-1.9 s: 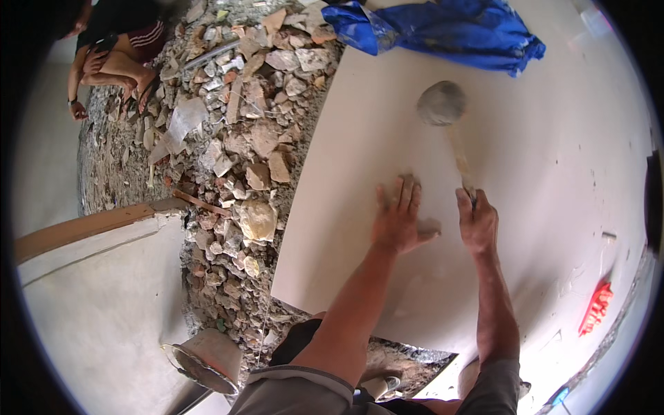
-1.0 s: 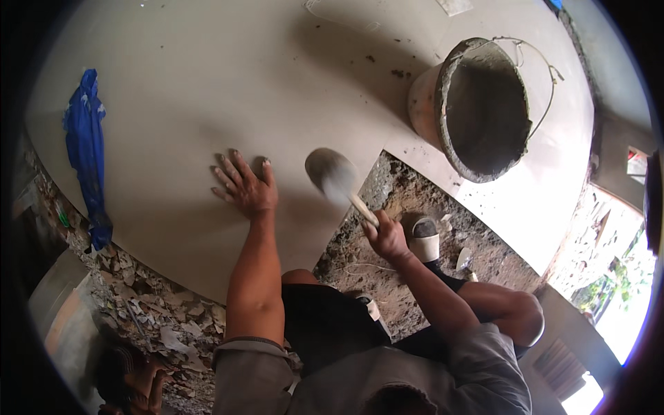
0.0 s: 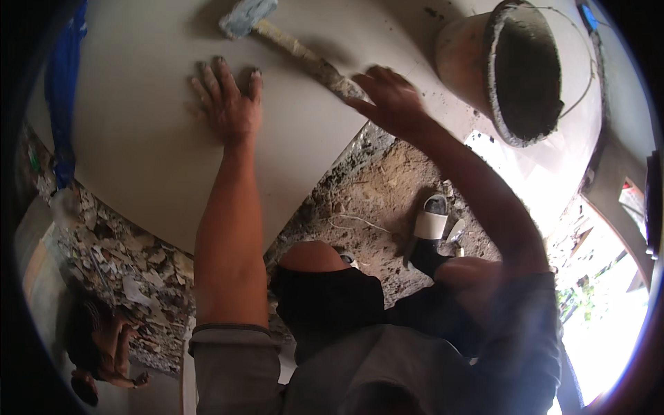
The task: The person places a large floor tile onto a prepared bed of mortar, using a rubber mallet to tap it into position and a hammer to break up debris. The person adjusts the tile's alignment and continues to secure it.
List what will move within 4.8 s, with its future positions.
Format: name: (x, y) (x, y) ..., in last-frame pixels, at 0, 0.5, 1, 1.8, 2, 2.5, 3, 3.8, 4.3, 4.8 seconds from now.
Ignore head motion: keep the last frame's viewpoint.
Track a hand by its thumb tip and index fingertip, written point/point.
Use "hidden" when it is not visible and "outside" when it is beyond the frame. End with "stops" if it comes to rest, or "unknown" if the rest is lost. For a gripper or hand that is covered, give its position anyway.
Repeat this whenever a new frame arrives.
metal mortar trowel: (456, 231) (456, 231) (456, 231) (430, 170) (316, 232) (275, 258) (374, 143) (419, 131) (431, 118) (432, 171)
right hand: (349, 108)/(359, 80) (452, 277)/(458, 271) (468, 254)/(474, 250) (476, 197)/(475, 182) (364, 242)/(350, 228) (317, 251)/(300, 245) (425, 148)/(420, 130) (458, 157)/(463, 152) (454, 135)/(466, 130) (459, 189)/(465, 177)

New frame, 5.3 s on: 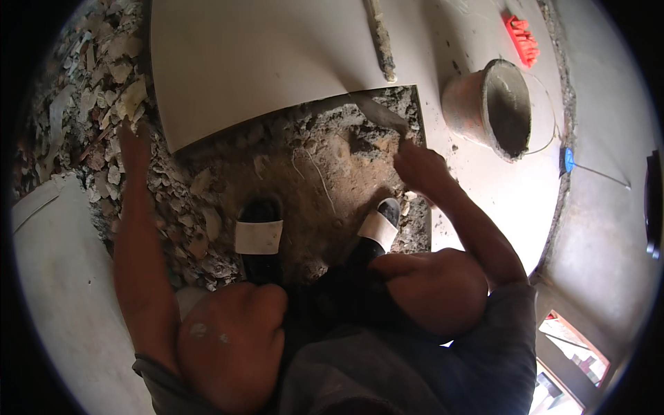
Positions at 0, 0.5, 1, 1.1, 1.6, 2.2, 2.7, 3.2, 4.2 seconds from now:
rubber mallet with wooden handle: (376, 19) (376, 19) (376, 19) (376, 19) (372, 7) (360, 63) (377, 68) (374, 49) (383, 31)
metal mortar trowel: (384, 117) (414, 190) (363, 194) (361, 197) (371, 142) stops
left hand: (140, 120)/(124, 115) (154, 126)/(135, 119) (194, 104)/(170, 90) (220, 97)/(196, 73) (287, 76)/(272, 28) (292, 75)/(271, 26) (294, 76)/(271, 28) unknown
right hand: (404, 157)/(411, 156) (412, 201)/(414, 193) (379, 224)/(383, 212) (380, 223)/(383, 208) (367, 53)/(380, 40) (372, 100)/(379, 103) (374, 94)/(381, 97) (377, 88)/(385, 97) (378, 56)/(383, 52)

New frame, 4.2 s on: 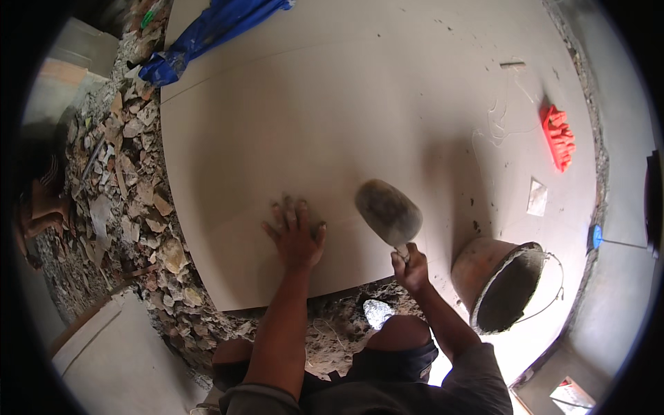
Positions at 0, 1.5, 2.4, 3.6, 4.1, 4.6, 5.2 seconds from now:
rubber mallet with wooden handle: (395, 233) (227, 217) (221, 278) (351, 213) (369, 252) (382, 260) (373, 243)
left hand: (321, 227)/(299, 200) (278, 237)/(255, 232) (278, 240)/(253, 231) (278, 239)/(254, 233) (275, 242)/(251, 236) (271, 240)/(246, 234) (277, 237)/(253, 231)
right hand: (389, 254)/(396, 242) (269, 230)/(277, 221) (266, 268)/(276, 249) (353, 239)/(367, 235) (370, 272)/(373, 268) (379, 292)/(382, 288) (384, 279)/(383, 286)

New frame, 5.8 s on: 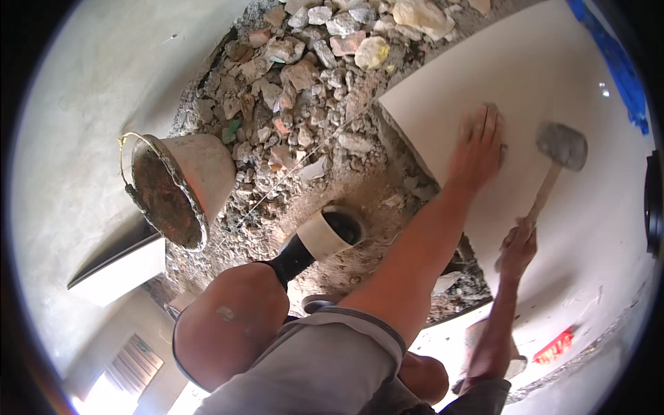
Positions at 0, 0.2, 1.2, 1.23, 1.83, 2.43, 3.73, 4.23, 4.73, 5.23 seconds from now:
rubber mallet with wooden handle: (555, 168) (548, 163) (468, 114) (474, 102) (525, 183) (540, 252) (581, 135) (582, 91) (593, 66) (587, 59)
left hand: (504, 152)/(496, 118) (484, 162)/(468, 113) (448, 179)/(426, 122) (447, 179)/(425, 122) (449, 173)/(425, 114) (460, 172)/(442, 114) (526, 131)/(518, 94) (535, 125)/(527, 88) (548, 110)/(541, 74) (546, 111)/(539, 73)
right hand: (524, 223)/(511, 227) (512, 226)/(508, 222) (466, 177)/(475, 187) (465, 179)/(474, 189) (486, 251)/(488, 251) (492, 276)/(491, 274) (566, 179)/(560, 191) (580, 134)/(575, 146) (591, 104)/(585, 115) (580, 88)/(574, 103)

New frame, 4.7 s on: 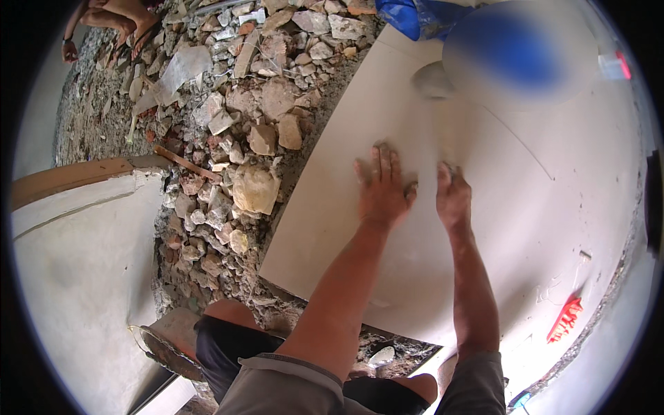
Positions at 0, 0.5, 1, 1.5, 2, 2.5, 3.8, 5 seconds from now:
rubber mallet with wooden handle: (441, 102) (430, 101) (434, 96) (491, 164) (506, 252) (534, 216) (531, 209) (510, 165)
left hand: (411, 186)/(391, 152) (410, 187)/(390, 152) (407, 190)/(385, 155) (403, 184)/(390, 149) (459, 216)/(465, 182) unknown
right hand: (447, 160)/(450, 169) (424, 156)/(429, 170) (442, 171)/(448, 181) (473, 227)/(469, 243) (473, 281)/(463, 289) (505, 251)/(497, 262) (502, 235)/(491, 246) (464, 229)/(462, 238)

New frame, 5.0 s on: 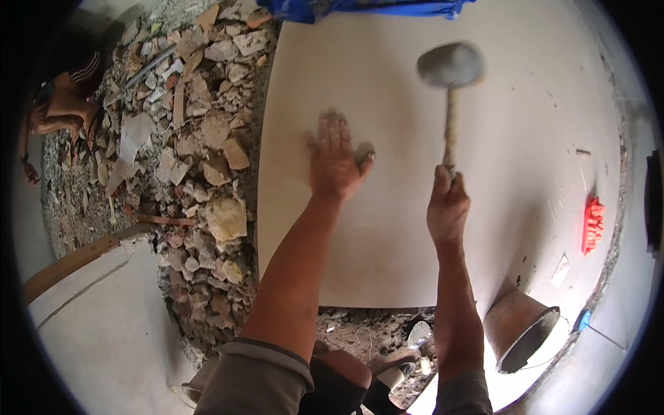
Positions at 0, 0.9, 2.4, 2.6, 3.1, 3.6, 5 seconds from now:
rubber mallet with wooden handle: (451, 89) (428, 139) (330, 107) (329, 154) (460, 241) (374, 258) (449, 257)
left hand: (367, 155)/(338, 118) (368, 150)/(340, 116) (332, 261)/(299, 220) (330, 259)/(298, 220) (300, 258)/(299, 215) (296, 264)/(293, 216) (341, 263)/(351, 219)
right hand: (434, 173)/(438, 184) (419, 220)/(430, 222) (338, 207)/(351, 210) (350, 230)/(364, 229) (407, 306)/(403, 300) (392, 301)/(400, 295) (431, 323)/(439, 314)

